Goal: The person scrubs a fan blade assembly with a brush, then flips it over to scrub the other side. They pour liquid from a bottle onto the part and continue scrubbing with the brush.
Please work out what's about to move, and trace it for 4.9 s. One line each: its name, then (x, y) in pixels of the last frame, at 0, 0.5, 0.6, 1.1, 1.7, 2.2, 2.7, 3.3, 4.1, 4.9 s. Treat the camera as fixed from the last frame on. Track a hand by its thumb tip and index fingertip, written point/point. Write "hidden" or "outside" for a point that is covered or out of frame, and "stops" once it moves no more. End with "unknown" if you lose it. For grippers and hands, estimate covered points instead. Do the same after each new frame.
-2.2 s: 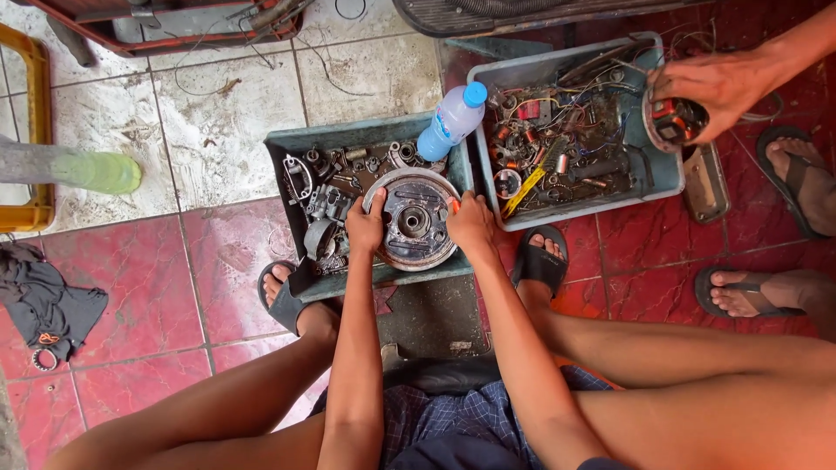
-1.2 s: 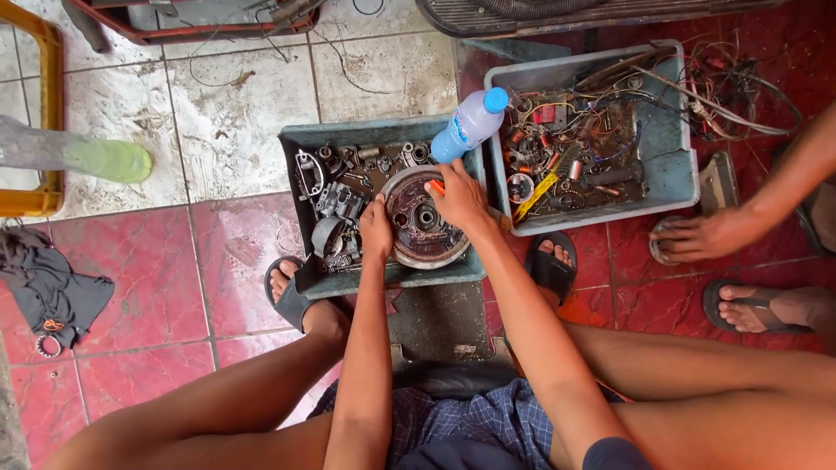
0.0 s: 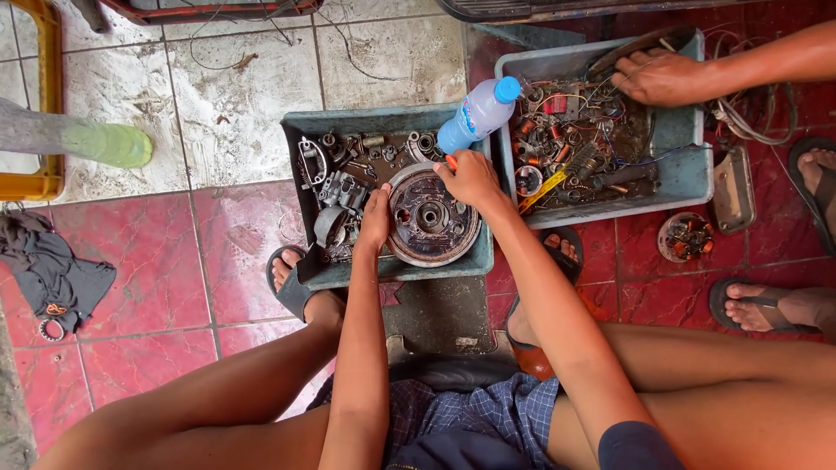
paintbrush with yellow and orange handle: (452, 163) (467, 184) (464, 188) (466, 188) (471, 180) (473, 179) (485, 174) (482, 178) stops
dark round metal plate: (431, 215) (429, 214) (429, 213) (428, 207) (423, 213) (424, 215) (416, 210) (363, 164) (360, 152) (365, 145)
left hand: (392, 181)/(382, 188) (386, 181)/(395, 197) (387, 181)/(394, 195) (423, 202)/(414, 204) (468, 209)/(446, 216) (474, 214)/(447, 219) (478, 199)/(437, 208) (333, 176)/(361, 168) (311, 139)/(336, 151) (331, 113)/(347, 139)
right hand: (441, 167)/(455, 175) (460, 204)/(474, 190) (458, 206)/(472, 189) (457, 202)/(469, 192) (468, 187)/(464, 177) (466, 183)/(462, 182) (473, 187)/(470, 182) stops

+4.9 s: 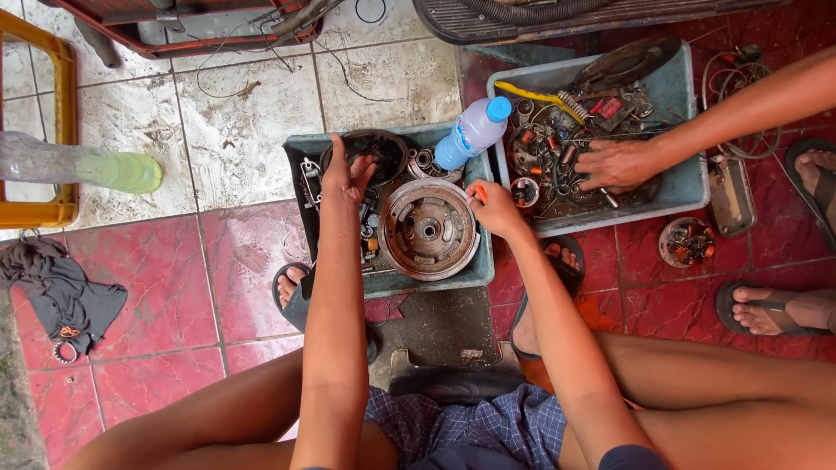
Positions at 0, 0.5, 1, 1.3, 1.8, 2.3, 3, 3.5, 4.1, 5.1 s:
paintbrush with yellow and orange handle: (479, 193) (479, 195) (470, 197) (450, 194) (437, 224) (427, 216) (434, 214) (414, 208) (359, 207) (357, 213)
plastic bottle with blue cap and label: (473, 132) (473, 132) (473, 132) (473, 132) (473, 132) (473, 132) (473, 132) (473, 132) (479, 131) (470, 218)
left hand: (331, 129)/(348, 153) (382, 207)/(382, 217) (390, 216)/(383, 220) (380, 218)/(387, 220) (376, 219)/(387, 221) (377, 218)/(386, 220) (369, 222)/(381, 219) (406, 194)/(421, 196) (380, 208)/(379, 221) (374, 218)/(378, 222)
right hand: (474, 202)/(469, 197) (474, 200)/(467, 196) (466, 201)/(462, 201) (443, 191)/(442, 195) (435, 227)/(428, 221) (422, 223)/(418, 212) (430, 215)/(431, 221) (402, 229)/(417, 213) (450, 138)/(500, 114) (450, 225)/(424, 197)

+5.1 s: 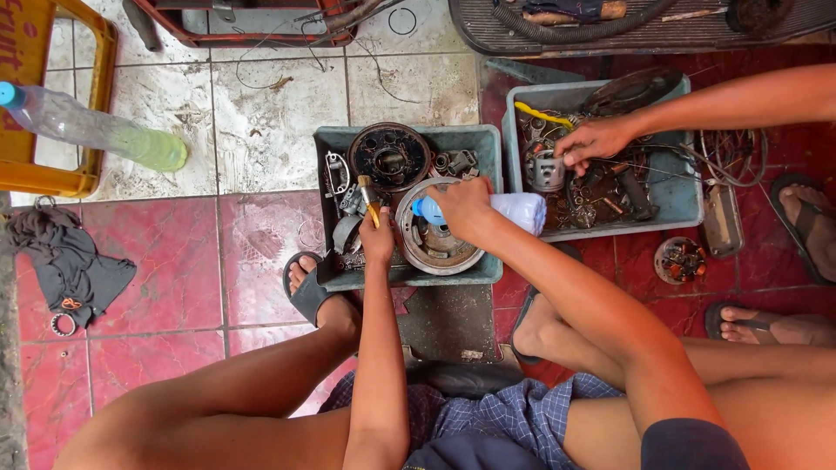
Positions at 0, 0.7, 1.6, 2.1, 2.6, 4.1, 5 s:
paintbrush with yellow and orange handle: (370, 202) (382, 199) (383, 198) (382, 196) (383, 196) (414, 182) (408, 187)
plastic bottle with blue cap and label: (481, 211) (477, 229) (515, 216) (501, 214) (501, 233) (492, 210) (506, 217)
left hand: (386, 208)/(389, 213) (398, 208)/(393, 207) (398, 209)/(396, 210) (398, 206)/(395, 209) (399, 207)/(395, 208) (427, 196)/(422, 213) (425, 210)/(424, 208)
right hand: (461, 217)/(437, 190) (459, 231)/(440, 202) (488, 218)/(472, 187) (474, 217)/(458, 193) (472, 233)/(458, 213) (474, 218)/(460, 182) (483, 215)/(466, 191)

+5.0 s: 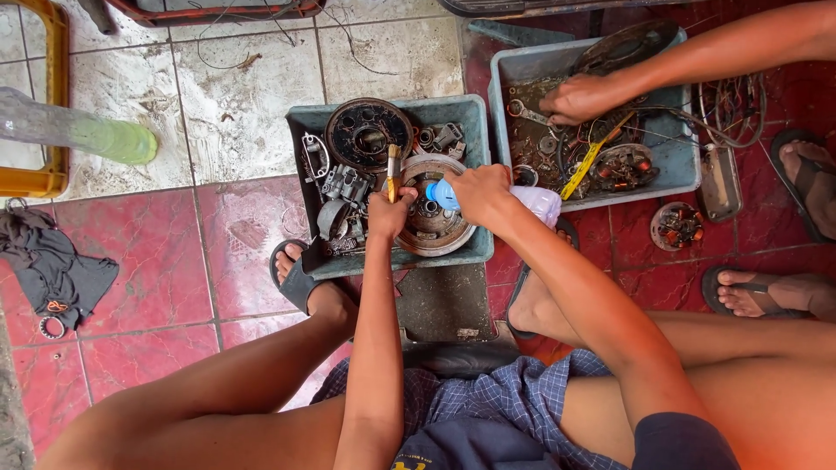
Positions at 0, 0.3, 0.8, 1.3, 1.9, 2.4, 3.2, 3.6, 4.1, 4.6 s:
paintbrush with yellow and orange handle: (393, 172) (399, 174) (411, 168) (408, 177) (411, 169) (409, 167) (403, 156) (406, 168) stops
plastic bottle with blue cap and label: (496, 201) (495, 199) (483, 204) (487, 200) (491, 201) (488, 198) (485, 224) (496, 203) stops
left hand: (412, 196)/(412, 194) (415, 195)/(415, 198) (417, 181)/(420, 208) (414, 180)/(413, 211) (421, 176)/(413, 208) (414, 176)/(412, 203) (412, 166)/(413, 188) (416, 185)/(419, 194) stops
right hand: (472, 200)/(453, 175) (469, 202)/(451, 175) (466, 212)/(442, 173) (472, 201)/(430, 174) (479, 206)/(441, 178) (470, 207)/(435, 171) (459, 226)/(462, 207) (474, 201)/(469, 178) (469, 202)/(461, 173) (473, 202)/(463, 171)

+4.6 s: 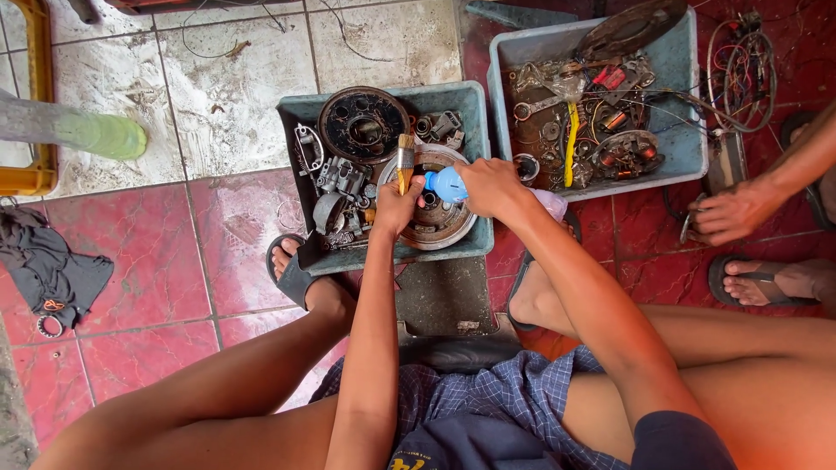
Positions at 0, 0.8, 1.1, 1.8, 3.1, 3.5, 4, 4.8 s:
paintbrush with yellow and orange handle: (405, 163) (385, 163) (377, 161) (416, 173) (404, 167) (414, 169) stops
plastic bottle with blue cap and label: (491, 196) (482, 210) (493, 220) (488, 216) (485, 210) (489, 207) (494, 206) (505, 211)
left hand: (420, 177)/(423, 192) (400, 164)/(414, 171) (394, 165)/(406, 172) (429, 187)/(431, 192) (428, 189)/(425, 183) (428, 196)/(428, 184) (430, 203)/(428, 187) (427, 210)/(431, 194)
right hand: (471, 195)/(462, 163) (465, 224)/(456, 186) (469, 230)/(468, 200) (466, 218)/(468, 194) (474, 208)/(469, 171) (475, 206)/(467, 171) (477, 204)/(468, 169) (486, 215)/(474, 183)

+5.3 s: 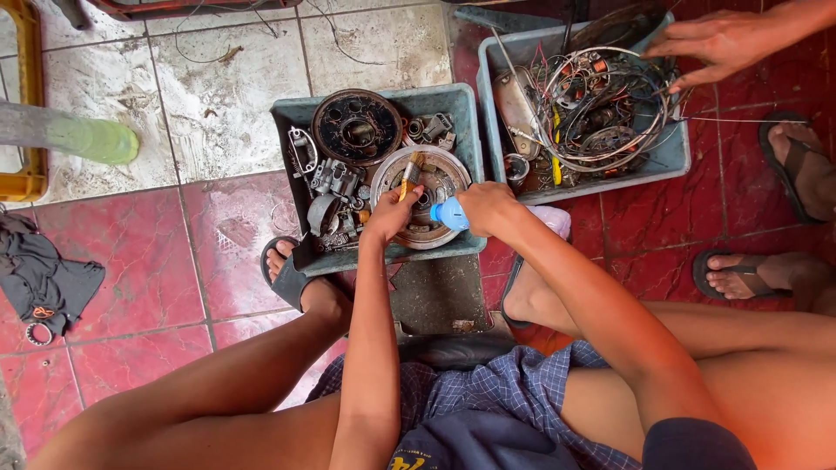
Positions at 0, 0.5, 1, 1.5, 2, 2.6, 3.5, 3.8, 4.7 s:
paintbrush with yellow and orange handle: (409, 178) (383, 161) (392, 177) (384, 174) (357, 170) (361, 172) (388, 163) (400, 172) (436, 186)
plastic bottle with blue cap and label: (500, 218) (493, 219) (489, 200) (505, 192) (506, 183) (457, 91) (465, 114) stops
left hand: (416, 194)/(420, 196) (400, 175)/(405, 187) (407, 203)/(408, 200) (399, 191)/(402, 197) (375, 181)/(382, 188) (378, 183)/(385, 191) (390, 179)/(404, 181) (398, 167)/(411, 160) (398, 189)/(374, 187)
right hand: (481, 218)/(467, 196) (473, 218)/(466, 206) (466, 196)/(462, 187) (479, 188)/(469, 171) (488, 189)/(474, 158) (440, 96)/(468, 58) (451, 125)/(501, 99) (439, 195)/(428, 151) (437, 188)/(429, 185)

